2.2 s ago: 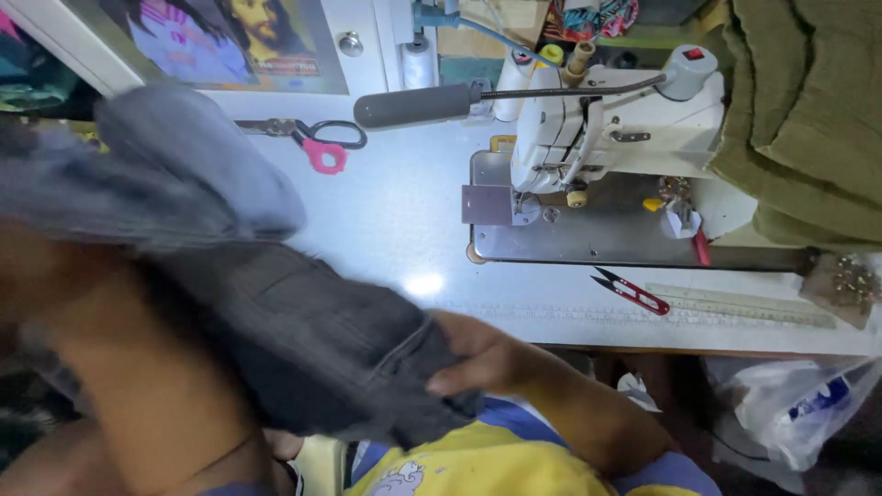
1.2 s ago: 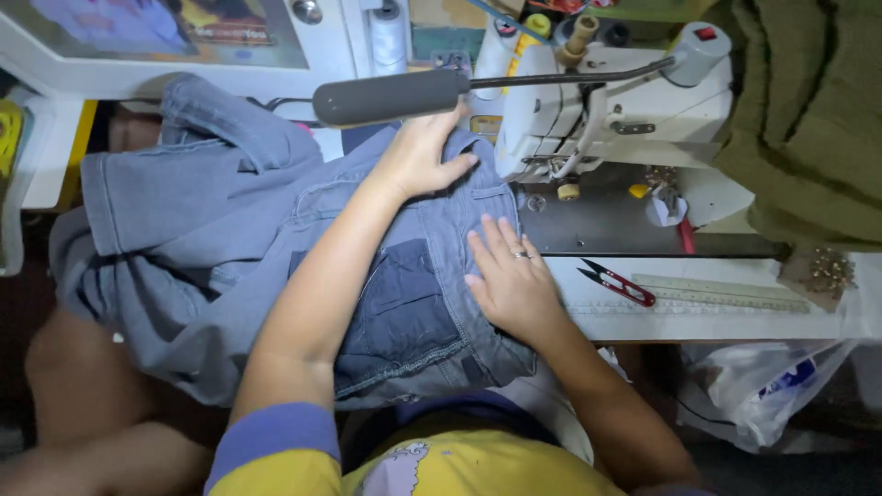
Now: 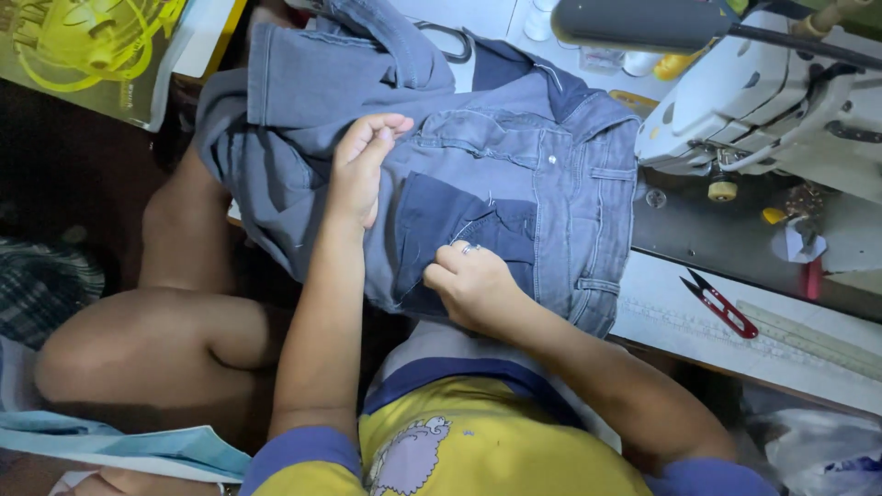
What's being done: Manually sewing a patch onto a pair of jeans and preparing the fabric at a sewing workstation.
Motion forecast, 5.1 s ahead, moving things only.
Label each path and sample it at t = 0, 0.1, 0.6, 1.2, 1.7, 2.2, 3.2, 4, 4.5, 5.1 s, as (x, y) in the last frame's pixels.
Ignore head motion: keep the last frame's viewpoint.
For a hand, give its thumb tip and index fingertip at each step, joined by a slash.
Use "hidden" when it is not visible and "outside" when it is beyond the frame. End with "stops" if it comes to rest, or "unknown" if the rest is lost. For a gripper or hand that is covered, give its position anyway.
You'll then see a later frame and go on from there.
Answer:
grey-blue jeans, inside out: (427, 179) (427, 179) (427, 179) (427, 179) (427, 179) (427, 179) (418, 188) (416, 170) (418, 161) (419, 158)
left hand: (388, 128)/(402, 117) (384, 127)/(398, 116) (385, 128)/(399, 118) (373, 135)/(383, 123) (337, 306)/(361, 318) (360, 304)/(370, 318) (412, 229)/(422, 209) (416, 203)/(429, 172) (423, 200)/(429, 168) (414, 202)/(433, 169)
right hand: (428, 277)/(432, 277) (439, 269)/(444, 274) (412, 258)/(417, 253) (434, 256)/(435, 261) (426, 283)/(428, 281) (409, 283)/(404, 275) (445, 180)/(446, 181) (513, 215)/(507, 218) (496, 240)/(501, 242) (518, 259)/(520, 259)

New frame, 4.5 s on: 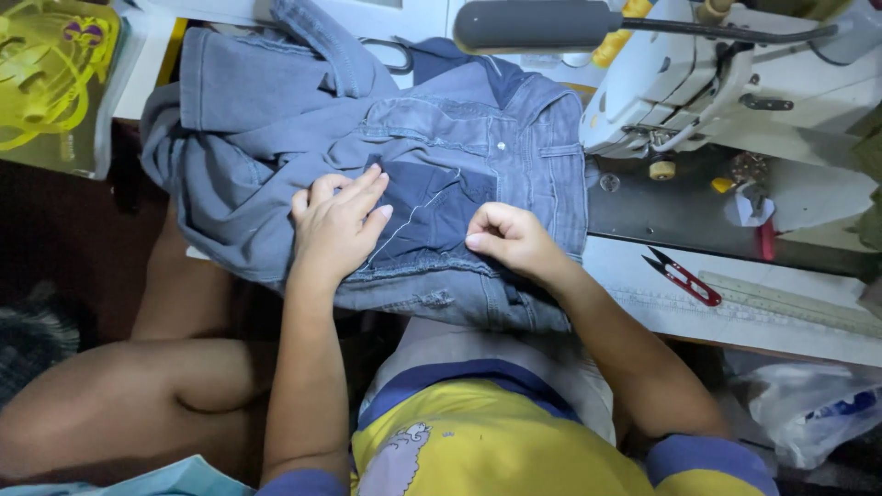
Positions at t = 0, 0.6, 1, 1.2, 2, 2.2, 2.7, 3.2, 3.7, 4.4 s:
left hand: (384, 210)/(386, 178) (377, 214)/(390, 179) (374, 215)/(393, 179) (371, 218)/(397, 185) (367, 219)/(400, 188) (366, 219)/(399, 187) (365, 221)/(398, 189) stops
right hand: (461, 241)/(467, 242) (486, 257)/(487, 256) (499, 209)/(503, 212) (485, 200)/(494, 202) (457, 210)/(465, 215) (479, 197)/(481, 200) (473, 246)/(477, 249) (430, 267)/(433, 265) (419, 245)/(425, 249) (482, 242)/(481, 247)

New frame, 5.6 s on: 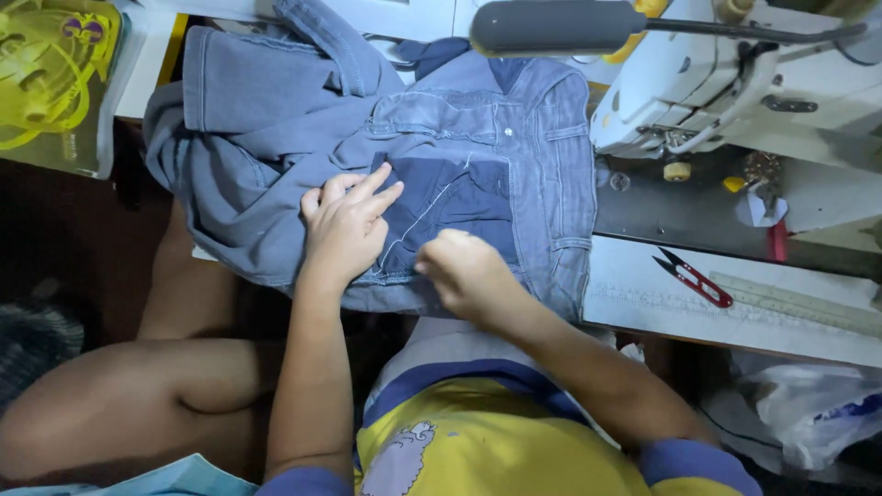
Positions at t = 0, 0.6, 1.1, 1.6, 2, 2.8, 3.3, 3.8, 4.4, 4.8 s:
left hand: (373, 221)/(403, 187) (372, 220)/(402, 188) (371, 222)/(400, 188) (374, 219)/(398, 190) (421, 283)/(417, 255) (419, 289)/(407, 279) (419, 274)/(401, 282) (452, 286)/(438, 262) (451, 246)/(438, 252) (449, 237)/(433, 252)
right hand: (421, 258)/(421, 261) (482, 247)/(483, 251) (478, 252)/(479, 254) (465, 266)/(468, 270) (468, 254)/(471, 260) (456, 260)/(458, 267) (495, 228)/(493, 237) (481, 235)/(482, 243) (487, 267)/(480, 267) (483, 264)/(475, 264)

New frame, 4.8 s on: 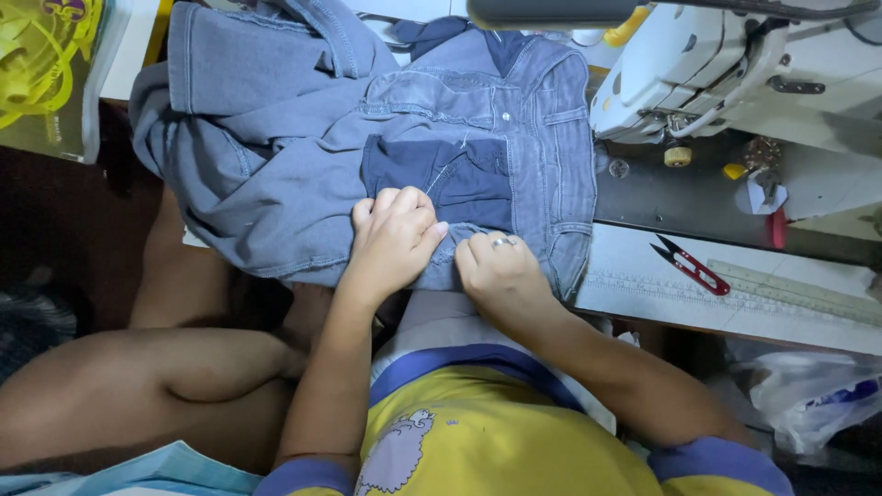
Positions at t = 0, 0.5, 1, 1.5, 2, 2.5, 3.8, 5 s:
grey-blue jeans, inside out: (371, 145) (365, 140) (364, 139) (346, 181) (372, 153) (368, 154) (380, 142) (365, 154)
left hand: (443, 226)/(427, 241) (442, 222)/(425, 238) (447, 224)/(427, 240) (428, 240)/(419, 240) (398, 233)/(378, 241) (412, 228)/(397, 239) (439, 226)/(413, 230) (667, 370)/(724, 303)
right hand: (478, 253)/(470, 253) (510, 234)/(506, 241) (475, 268)/(469, 281) outside (873, 385)/(865, 383) (773, 369)/(784, 357) (850, 435)/(847, 427) (717, 390)/(702, 389)

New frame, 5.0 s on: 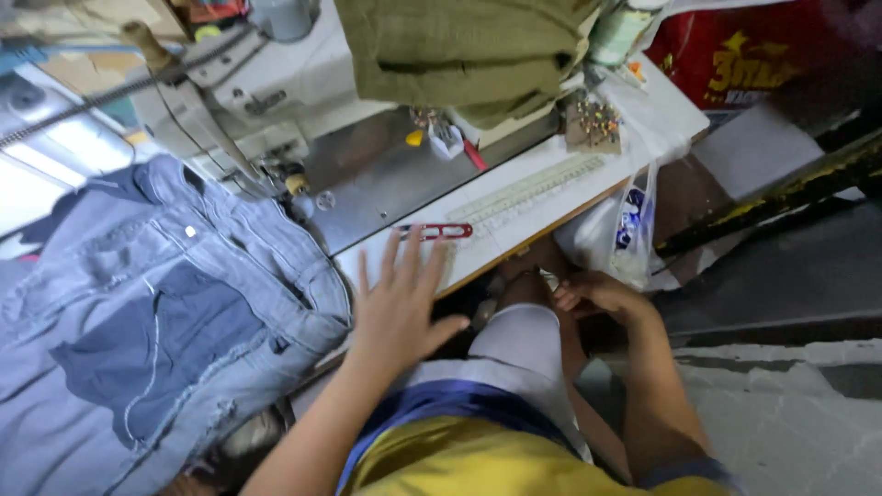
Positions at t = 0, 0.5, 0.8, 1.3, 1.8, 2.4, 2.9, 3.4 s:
olive green garment: (462, 52) (462, 52) (462, 52) (462, 52) (462, 52) (462, 52) (462, 52) outside
small white scrap: (550, 280) (550, 280) (564, 337) (625, 320) (629, 192) hidden hidden hidden
left hand: (456, 322)/(437, 245) (438, 268)/(460, 220) (443, 271)/(464, 221) (440, 278)/(462, 218) (443, 284)/(465, 220) (464, 294)/(460, 218) (471, 297)/(465, 225) (466, 297)/(463, 240)
right hand: (558, 283)/(555, 289) (576, 276)/(576, 283) (556, 277)/(547, 279) (627, 303)/(624, 293) (631, 188)/(654, 171) (613, 204)/(615, 209) (619, 143)/(653, 67) outside

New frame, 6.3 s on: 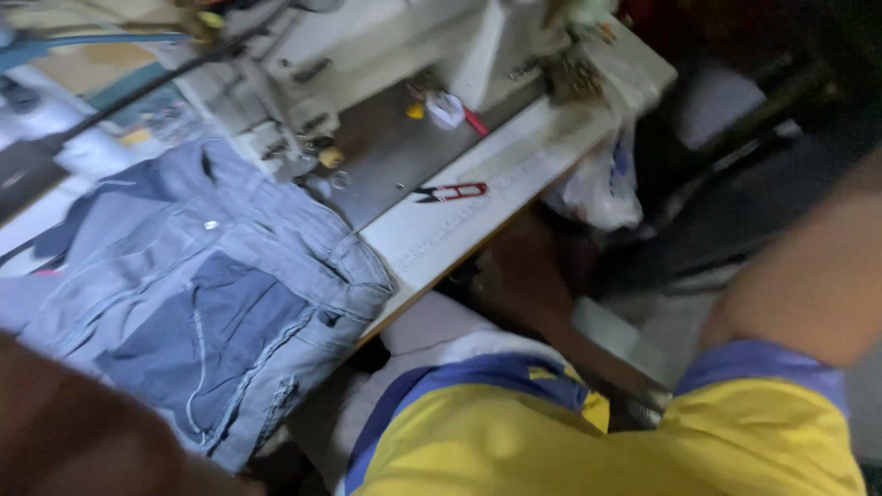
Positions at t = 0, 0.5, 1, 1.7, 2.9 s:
grey-blue jeans, inside out: (179, 310) (179, 310) (179, 310) (179, 310) (119, 385)
olive green garment: hidden (672, 347) (653, 389) (648, 381) hidden
left hand: (209, 387)/(93, 133) (421, 301)/(419, 237) (439, 287)/(430, 245) (236, 264)/(212, 239) (313, 289)/(277, 215)
right hand: (861, 92)/(864, 66) (720, 431)/(715, 373) (608, 454)/(633, 419) (471, 346)/(454, 294) (352, 288)/(332, 257)

